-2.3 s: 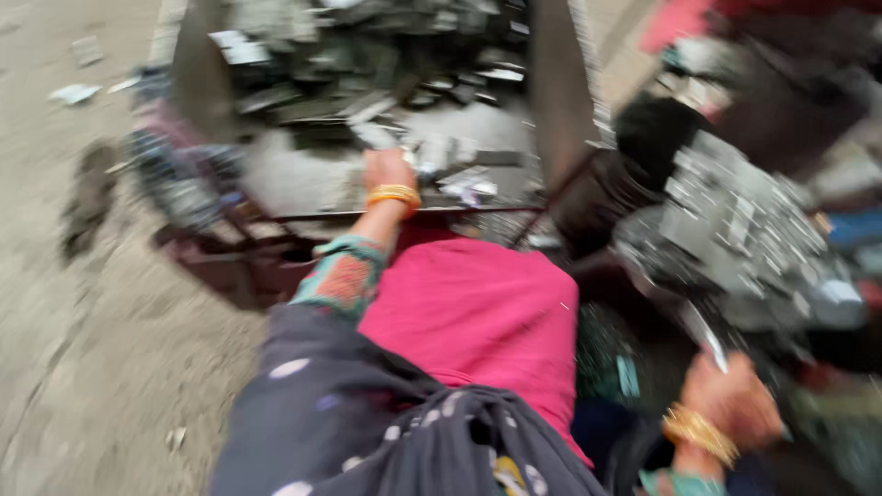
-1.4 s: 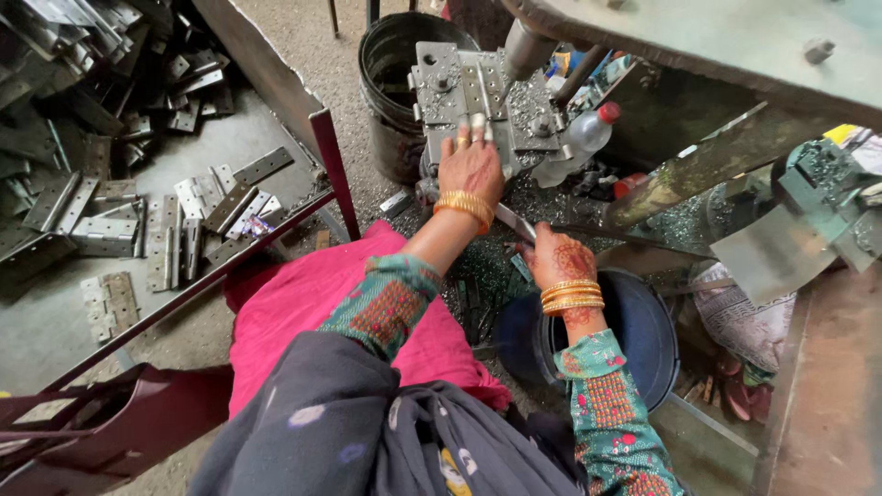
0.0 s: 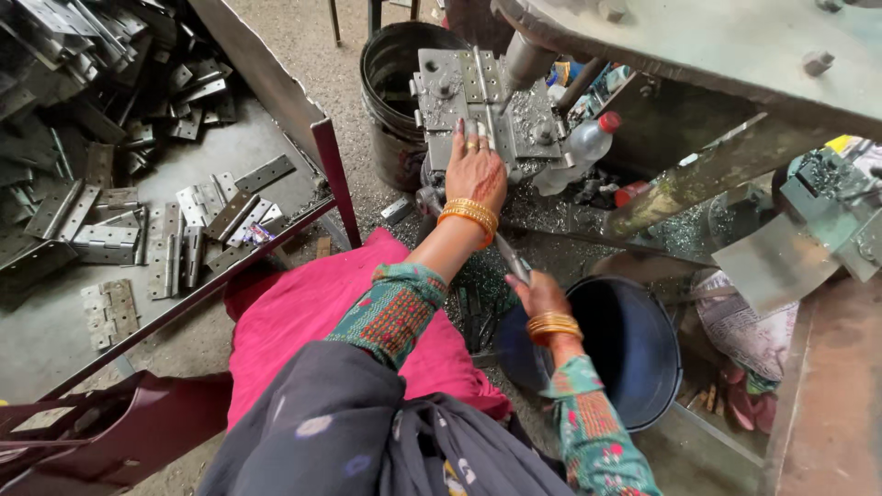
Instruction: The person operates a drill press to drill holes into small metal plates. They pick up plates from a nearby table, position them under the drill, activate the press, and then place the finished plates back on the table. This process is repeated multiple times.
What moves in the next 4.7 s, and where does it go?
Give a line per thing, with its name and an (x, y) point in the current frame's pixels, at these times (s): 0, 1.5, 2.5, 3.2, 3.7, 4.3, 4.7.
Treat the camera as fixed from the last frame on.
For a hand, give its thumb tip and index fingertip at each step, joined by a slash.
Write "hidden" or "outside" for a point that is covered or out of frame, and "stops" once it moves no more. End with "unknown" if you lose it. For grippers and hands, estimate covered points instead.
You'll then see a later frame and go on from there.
metal drill press lever: (510, 258) (499, 257) (514, 233) (506, 256) (508, 240) stops
steel hinge plate: (485, 131) (471, 86) (489, 153) (482, 126) (475, 107) (477, 88) (473, 79)
left hand: (495, 157)/(485, 145) (473, 113)/(470, 97) (496, 176)/(485, 162) (494, 153)/(482, 141) (484, 139)/(474, 117) (483, 134)/(475, 121) (483, 116)/(474, 99)
right hand: (509, 269)/(525, 273) (494, 268)/(509, 269) (513, 248)/(536, 247) (504, 268)/(518, 274) (512, 260)/(523, 266) (505, 257)/(519, 260) (513, 263)/(530, 272)

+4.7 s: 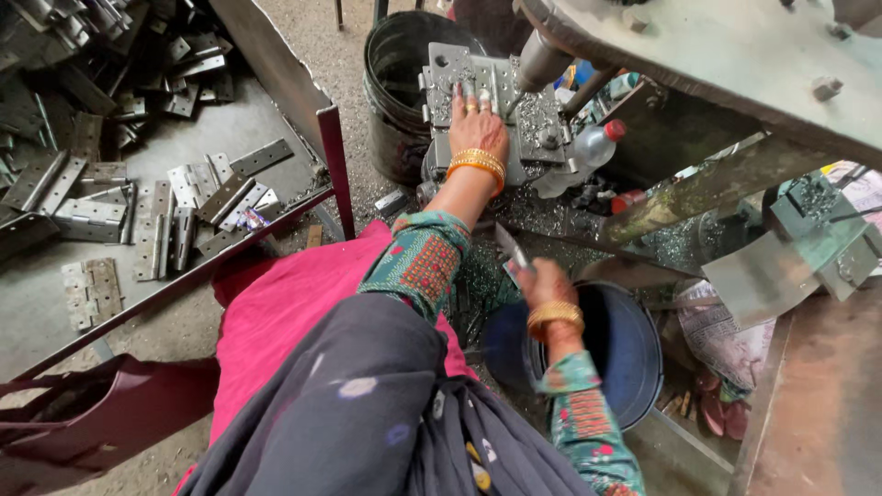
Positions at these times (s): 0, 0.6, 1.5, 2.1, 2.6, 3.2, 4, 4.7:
metal drill press lever: (510, 245) (519, 268) (539, 242) (539, 242) (539, 242) (529, 243) (508, 267) (527, 249)
steel hinge plate: (488, 88) (500, 103) (500, 103) (500, 103) (500, 103) (500, 103) (493, 79) (503, 61)
steel hinge plate: (245, 207) (257, 200) (309, 172) (466, 241) (489, 171) (505, 152) (496, 132) (507, 109)
left hand: (494, 125)/(486, 108) (286, 207)/(275, 194) (330, 177)/(323, 166) (484, 234)/(474, 227) (481, 164)/(474, 143) (506, 182)/(496, 163) (500, 162)/(491, 146) (501, 141)/(497, 121)
right hand: (512, 270)/(527, 281) (517, 285)/(532, 297) (466, 239)/(487, 219) (485, 269)/(477, 247) (537, 238)/(559, 219) (533, 263)/(548, 258) (504, 278)/(516, 285) (525, 272)/(536, 282)

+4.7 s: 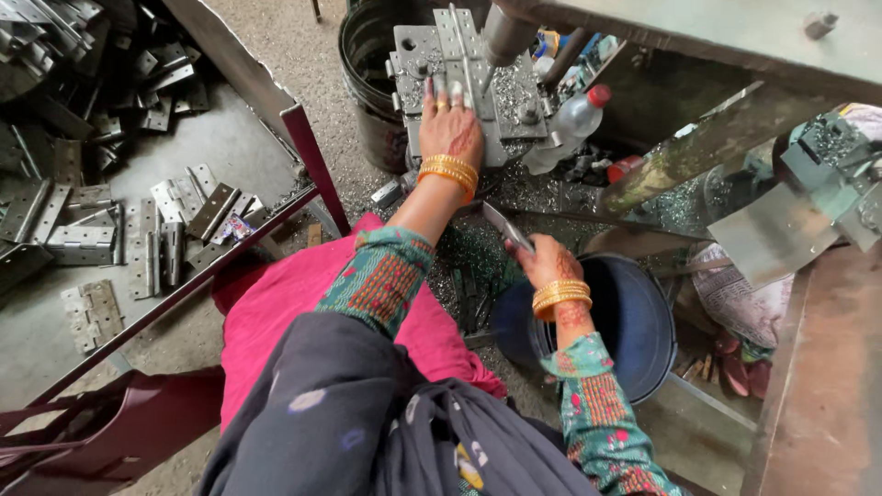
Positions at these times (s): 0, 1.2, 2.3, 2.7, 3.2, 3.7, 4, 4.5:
metal drill press lever: (506, 227) (499, 246) (508, 226) (507, 227) (501, 229) (501, 233) (501, 239) (496, 242)
steel hinge plate: (466, 85) (469, 68) (475, 139) (472, 133) (467, 116) (469, 116) (471, 105) (467, 109)
left hand: (469, 119)/(463, 99) (466, 111)/(461, 92) (469, 160)/(463, 149) (479, 153)/(468, 128) (475, 132)/(462, 112) (476, 149)/(466, 128) stops
right hand: (509, 250)/(523, 259) (490, 266)/(504, 270) (512, 241)/(527, 238) (508, 236)/(529, 235) (506, 252)/(522, 252) (502, 251)/(519, 258) (494, 257)/(511, 262) (496, 256)/(511, 262)

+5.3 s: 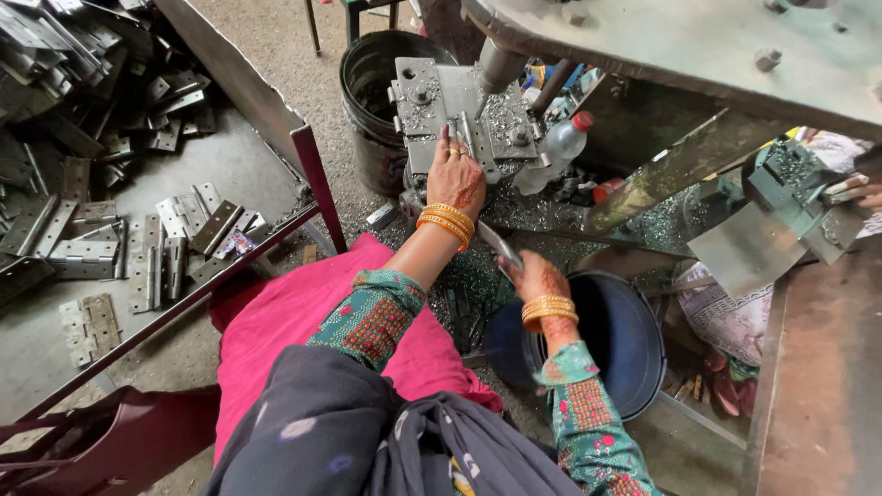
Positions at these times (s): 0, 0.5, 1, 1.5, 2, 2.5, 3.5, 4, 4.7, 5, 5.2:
steel hinge plate: (464, 136) (463, 125) (460, 107) (459, 94) (464, 101) (464, 101) (464, 101) (464, 101) (463, 86) stops
tarnished steel hinge plate: (215, 227) (215, 227) (215, 227) (215, 227) (215, 227) (221, 236) (432, 143) (474, 157) (470, 137) stops
left hand: (472, 171)/(458, 166) (472, 157)/(459, 147) (464, 139)/(458, 127) (465, 132)/(456, 120) (428, 167)/(425, 141) (220, 245)/(211, 234) (427, 159)/(422, 134) (482, 190)/(474, 176) (475, 158)/(464, 145) stops
right hand: (499, 261)/(516, 270) (501, 261)/(516, 271) (505, 262)/(520, 266) (505, 262)/(525, 263) (497, 278)/(518, 287) (512, 248)/(527, 240) (517, 239)/(534, 227) (508, 245)/(526, 236) (495, 272)/(512, 278) (501, 264)/(519, 268) (493, 276)/(510, 281)

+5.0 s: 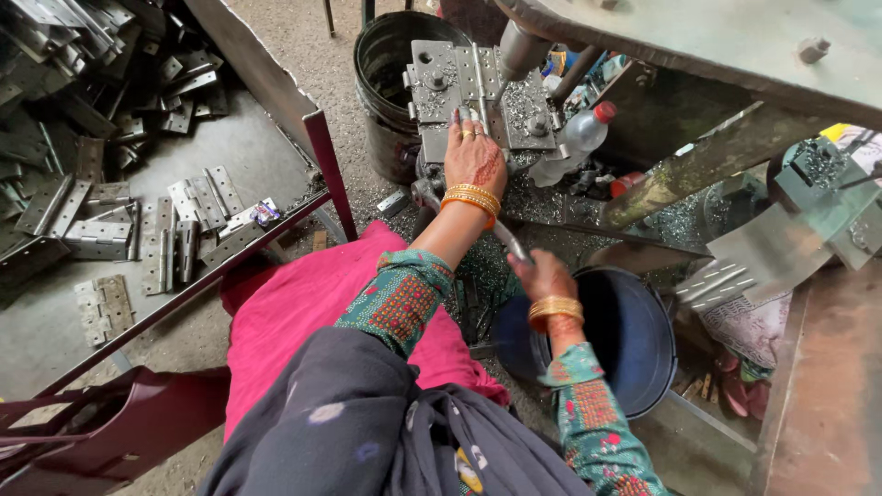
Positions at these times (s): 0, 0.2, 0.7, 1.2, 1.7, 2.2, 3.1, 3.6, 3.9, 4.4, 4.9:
steel hinge plate: (477, 72) (479, 68) (476, 63) (483, 53) (480, 63) (474, 62) (485, 51) (473, 56) (473, 58) (474, 46) hidden
tarnished steel hinge plate: (482, 124) (485, 122) (482, 117) (488, 107) (485, 116) (479, 115) (490, 105) (481, 109) stops
left hand: (490, 146)/(477, 132) (489, 148)/(478, 134) (489, 138)/(476, 123) (493, 136)/(482, 121) (491, 144)/(481, 133) (484, 141)/(474, 129) (487, 128)/(483, 119) (481, 131)/(476, 117) (481, 134)/(474, 117) (479, 133)/(476, 127) (481, 133)/(479, 114)
right hand: (509, 259)/(526, 263) (500, 271)/(516, 276) (509, 263)/(527, 272) (515, 249)/(536, 257) (519, 251)/(536, 257) (516, 254)/(530, 259) (507, 258)/(525, 267) (505, 264)/(523, 269) (518, 251)/(534, 255) (504, 264)/(523, 269) (498, 268)/(512, 275)

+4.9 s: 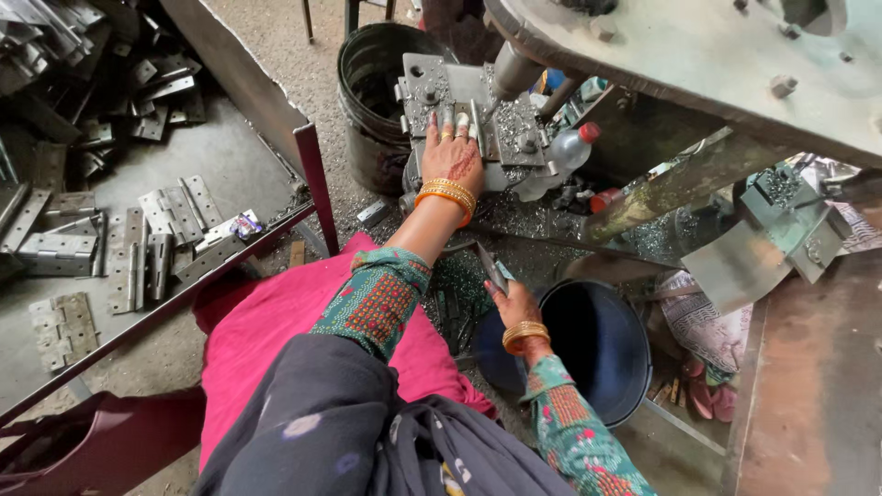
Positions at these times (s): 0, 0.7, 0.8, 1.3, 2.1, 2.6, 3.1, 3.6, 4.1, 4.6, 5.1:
metal drill press lever: (491, 267) (499, 257) (494, 269) (499, 263) (501, 240) (503, 236) (494, 272) (496, 269) stops
tarnished steel hinge plate: (470, 124) (476, 105) (470, 110) (482, 88) (473, 139) (472, 145) (474, 145) (473, 127) (464, 104) stops
left hand: (470, 148)/(467, 130) (471, 134)/(470, 122) (471, 133)/(470, 121) (476, 113)/(472, 102) (474, 160)/(472, 154) (480, 170)/(474, 151) (481, 173)/(472, 155) (476, 154)/(468, 136) (464, 137)/(460, 122) (466, 140)/(460, 121) (469, 142)/(462, 130)
right hand: (487, 281)/(501, 287) (496, 273)/(509, 282) (490, 278)/(505, 282) (493, 278)/(506, 285) (517, 228)/(528, 231) (521, 233)/(534, 236) (492, 286)/(504, 296) (489, 286)/(507, 291) (489, 280)/(509, 282) stops

